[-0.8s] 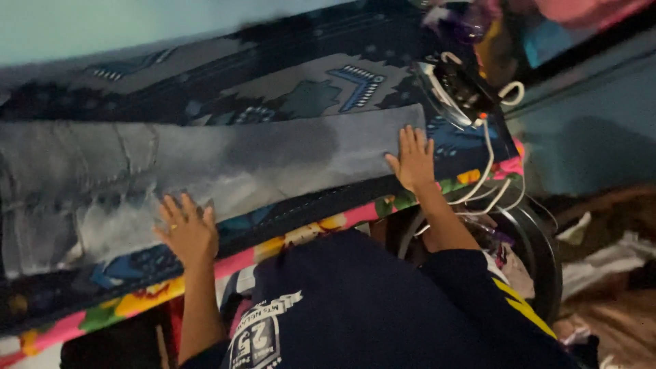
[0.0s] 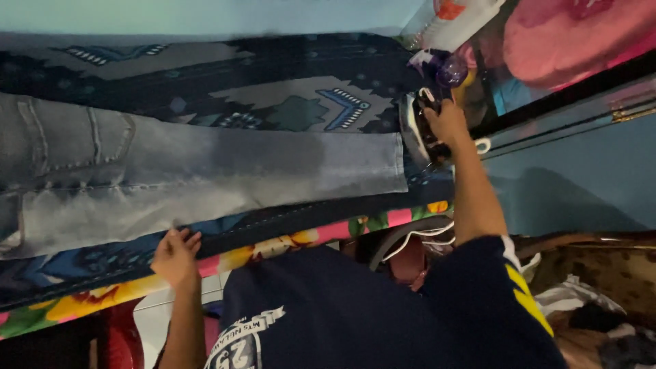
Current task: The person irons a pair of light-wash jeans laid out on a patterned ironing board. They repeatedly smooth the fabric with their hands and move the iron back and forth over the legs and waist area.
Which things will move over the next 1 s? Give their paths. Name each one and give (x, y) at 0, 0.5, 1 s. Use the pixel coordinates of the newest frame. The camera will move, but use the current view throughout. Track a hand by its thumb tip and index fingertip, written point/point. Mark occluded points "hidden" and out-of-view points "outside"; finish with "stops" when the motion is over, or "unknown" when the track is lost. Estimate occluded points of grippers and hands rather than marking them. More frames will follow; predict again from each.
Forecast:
black and silver clothes iron: (422, 129) (378, 162) (374, 158)
left hand: (171, 232)/(173, 230) (163, 222)/(171, 229) (166, 219)/(170, 226)
right hand: (424, 110)/(437, 106) (388, 147)/(403, 153) (382, 142)/(395, 151)

